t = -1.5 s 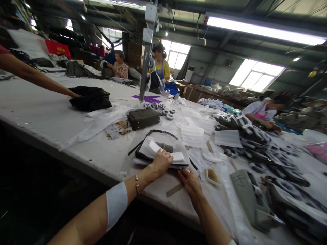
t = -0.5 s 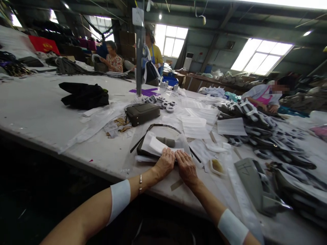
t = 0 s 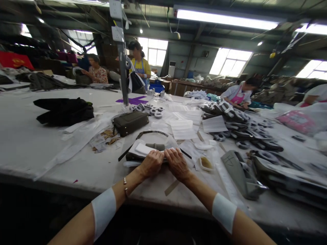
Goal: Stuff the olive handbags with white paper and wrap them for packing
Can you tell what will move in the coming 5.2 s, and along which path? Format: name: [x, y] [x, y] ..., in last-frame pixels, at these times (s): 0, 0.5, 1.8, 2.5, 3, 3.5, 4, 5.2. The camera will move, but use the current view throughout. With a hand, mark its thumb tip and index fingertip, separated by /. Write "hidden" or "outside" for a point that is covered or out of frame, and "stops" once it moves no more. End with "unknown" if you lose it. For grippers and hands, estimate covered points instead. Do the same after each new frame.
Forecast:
olive handbag with white foam padding: [152, 150] [147, 154] [149, 155] [148, 156] [148, 156] [149, 158] [148, 158] [148, 155]
translucent white wrapping strip: hidden hidden hidden hidden [221, 177] [191, 173] [163, 170] [232, 187]
left hand: [160, 161]/[164, 155] [155, 165]/[160, 160] stops
right hand: [167, 160]/[164, 152] [162, 166]/[161, 163] [192, 149]/[189, 147] [200, 185]/[201, 188] [210, 183]/[210, 185] unknown

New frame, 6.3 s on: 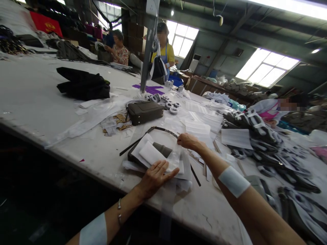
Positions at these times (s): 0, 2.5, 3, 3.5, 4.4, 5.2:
olive handbag with white foam padding: [158, 156] [155, 152] [155, 151] [156, 150] [163, 158] [166, 159]
translucent white wrapping strip: [170, 182] [160, 156] [160, 154] [164, 159] [172, 183] [176, 180]
left hand: [166, 173]/[177, 169] [151, 167]/[160, 157] [151, 167]/[161, 158] [150, 164]/[163, 156] [169, 175]/[178, 169] [169, 174]/[178, 167]
right hand: [180, 143]/[178, 145] [178, 147]/[171, 142] unknown

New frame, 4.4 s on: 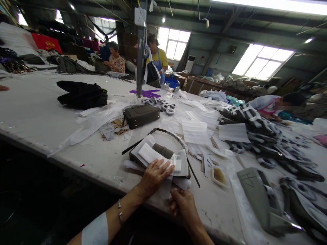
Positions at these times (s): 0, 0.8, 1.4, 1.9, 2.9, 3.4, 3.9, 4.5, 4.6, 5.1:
olive handbag with white foam padding: [159, 157] [161, 157] [163, 157] [163, 157] [162, 154] [161, 150] [163, 154] stops
translucent white wrapping strip: [169, 180] [172, 177] [173, 179] [175, 182] [183, 186] [175, 190] [172, 199] [172, 197] stops
left hand: [166, 172]/[174, 166] [166, 172]/[174, 164] [172, 175]/[177, 173] [166, 176]/[177, 174] [171, 169]/[177, 164] [173, 163]/[176, 156] [172, 171]/[179, 165] [174, 174]/[179, 167] [173, 174]/[178, 167] [175, 173]/[179, 170]
right hand: [171, 186]/[172, 197] [179, 169]/[175, 169] [177, 177]/[175, 173] [185, 204]/[190, 202] [189, 200]/[190, 208] [172, 214]/[172, 227] [166, 229]/[169, 240] [177, 175]/[176, 176] [176, 175]/[177, 177] [176, 174]/[177, 174]

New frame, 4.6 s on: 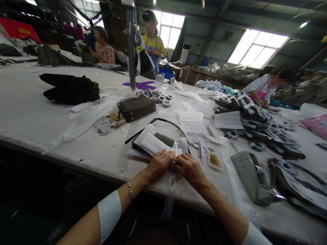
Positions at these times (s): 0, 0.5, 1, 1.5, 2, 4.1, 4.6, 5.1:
translucent white wrapping strip: [171, 182] [171, 181] [171, 181] [177, 156] [175, 155] hidden hidden hidden
right hand: [175, 163]/[175, 165] [174, 162]/[175, 162] [176, 195]/[168, 187] [178, 158]/[173, 155] [175, 161]/[175, 162] unknown

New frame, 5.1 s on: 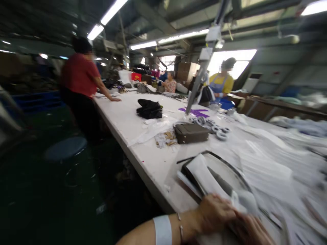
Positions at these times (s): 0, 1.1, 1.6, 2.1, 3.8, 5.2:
translucent white wrapping strip: hidden [231, 235] [237, 209] [233, 202] [238, 206] [234, 202]

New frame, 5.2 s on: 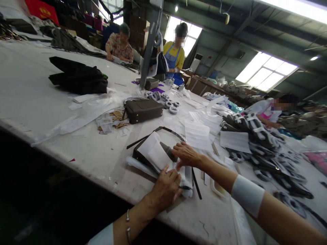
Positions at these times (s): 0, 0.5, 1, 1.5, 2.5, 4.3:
olive handbag with white foam padding: [162, 157] [163, 158] [164, 158] [164, 160] [166, 167] hidden
left hand: [183, 190]/[183, 177] [182, 190]/[182, 179] [182, 189]/[181, 180] [182, 189]/[181, 180] [150, 173]/[151, 166] unknown
right hand: [175, 169]/[176, 160] [179, 161]/[179, 155] [183, 156]/[179, 153] [181, 155]/[178, 153] [153, 178]/[153, 164] unknown

